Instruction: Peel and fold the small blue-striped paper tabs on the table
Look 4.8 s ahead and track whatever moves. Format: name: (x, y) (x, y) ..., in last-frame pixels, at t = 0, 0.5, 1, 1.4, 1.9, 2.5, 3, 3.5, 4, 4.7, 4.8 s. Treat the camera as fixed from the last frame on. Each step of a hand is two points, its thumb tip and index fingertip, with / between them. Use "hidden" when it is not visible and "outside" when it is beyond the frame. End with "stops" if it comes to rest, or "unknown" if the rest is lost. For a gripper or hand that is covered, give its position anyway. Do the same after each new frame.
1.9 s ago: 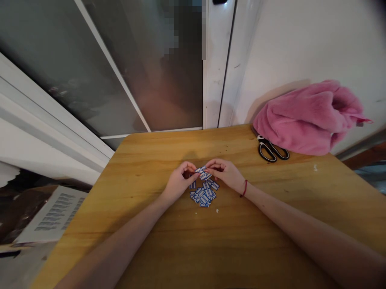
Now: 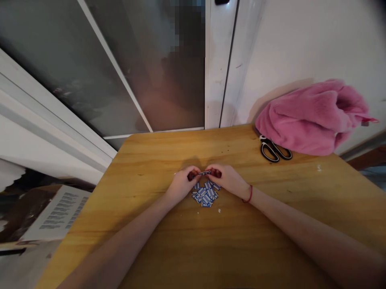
small stack of blue-striped paper tabs: (204, 173) (203, 172) (203, 172) (203, 172) (204, 173) (225, 155) (228, 156) stops
left hand: (200, 176)/(201, 175) (200, 176)/(201, 175) (200, 175)/(201, 176) (200, 175)/(201, 176) (200, 175)/(200, 176) (198, 174)/(199, 171) (198, 175)/(200, 172) (196, 173)/(199, 174) (194, 172)/(197, 173) (208, 189)/(201, 178) (207, 188)/(201, 178)
right hand: (208, 176)/(205, 174) (208, 175)/(205, 174) (208, 174)/(205, 171) (208, 173)/(206, 173) (208, 173)/(207, 174) (229, 155)/(229, 156) (232, 158)/(228, 154) (233, 158)/(227, 155) (230, 158)/(226, 155) (209, 185)/(204, 177) (208, 184)/(204, 177)

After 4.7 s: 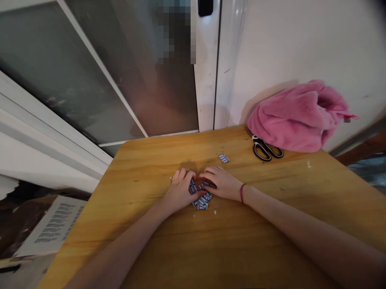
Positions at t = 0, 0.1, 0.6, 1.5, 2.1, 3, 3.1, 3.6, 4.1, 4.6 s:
left hand: (203, 192)/(197, 181) (202, 190)/(197, 180) (190, 186)/(194, 179) (185, 186)/(194, 178) (185, 185)/(195, 178) (186, 185)/(195, 179) (187, 184)/(195, 179) (194, 182)/(196, 178) (191, 184)/(192, 178) (192, 188)/(191, 181)
right hand: (204, 187)/(200, 179) (204, 186)/(199, 180) (200, 190)/(200, 177) (201, 191)/(196, 185) (209, 190)/(201, 188) (213, 182)/(203, 175) (215, 183)/(203, 174) (216, 182)/(206, 175) (215, 182)/(210, 180) (206, 178)/(203, 177)

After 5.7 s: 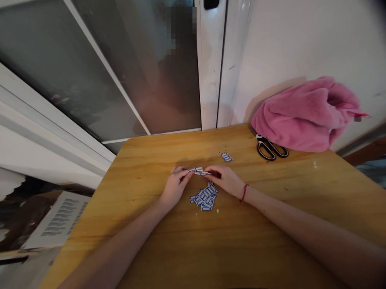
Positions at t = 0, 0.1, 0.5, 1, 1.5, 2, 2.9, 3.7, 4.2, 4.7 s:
small stack of blue-striped paper tabs: (200, 171) (200, 172) (200, 173) (199, 175) (200, 177) stops
left hand: (192, 173)/(197, 171) (193, 174)/(198, 172) (194, 175)/(195, 175) (196, 177)/(195, 179) (197, 179)/(198, 178) (196, 184)/(195, 176) (195, 199)/(195, 196) (194, 181)/(190, 182) (194, 179)/(191, 180) (197, 181)/(196, 181)
right hand: (206, 176)/(203, 174) (205, 176)/(203, 174) (206, 177)/(202, 176) (204, 178)/(202, 180) (205, 178)/(202, 178) (205, 178)/(202, 178) (205, 177)/(202, 177) (204, 180)/(201, 182) (203, 181)/(199, 179) (203, 181)/(200, 178)

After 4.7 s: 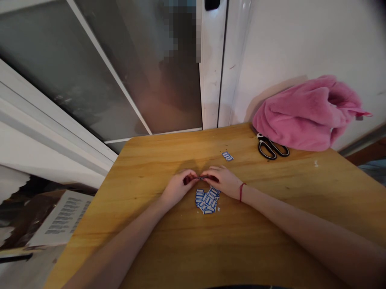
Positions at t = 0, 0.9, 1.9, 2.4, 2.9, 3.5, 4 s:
right hand: (205, 179)/(201, 177) (214, 192)/(214, 187) (220, 196)/(216, 194) (218, 197)/(208, 196) (210, 190)/(207, 194) (205, 180)/(203, 175) (204, 181)/(203, 173)

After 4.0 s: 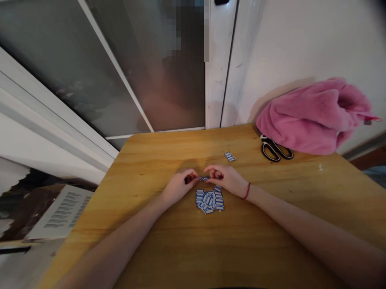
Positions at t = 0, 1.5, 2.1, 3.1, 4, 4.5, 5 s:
right hand: (206, 181)/(205, 173) (214, 204)/(211, 186) (222, 210)/(215, 196) (223, 203)/(217, 196) (213, 201)/(212, 196) (212, 180)/(213, 179) (210, 181)/(207, 173)

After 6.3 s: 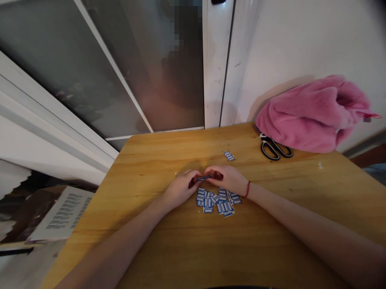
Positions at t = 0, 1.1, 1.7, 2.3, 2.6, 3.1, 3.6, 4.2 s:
small stack of blue-striped paper tabs: (203, 178) (203, 179) (220, 155) (235, 151) stops
left hand: (201, 182)/(202, 180) (200, 182)/(203, 182) (196, 178)/(199, 173) (197, 179)/(200, 178) (198, 181)/(201, 179) (199, 180)/(201, 177) (204, 203)/(205, 186) (202, 197)/(202, 189)
right hand: (207, 180)/(205, 175) (208, 182)/(206, 180) (225, 158)/(226, 160) (238, 154)/(240, 157) (238, 155)/(240, 156) (242, 150)/(243, 153) (218, 170)/(223, 175) (207, 205)/(207, 189)

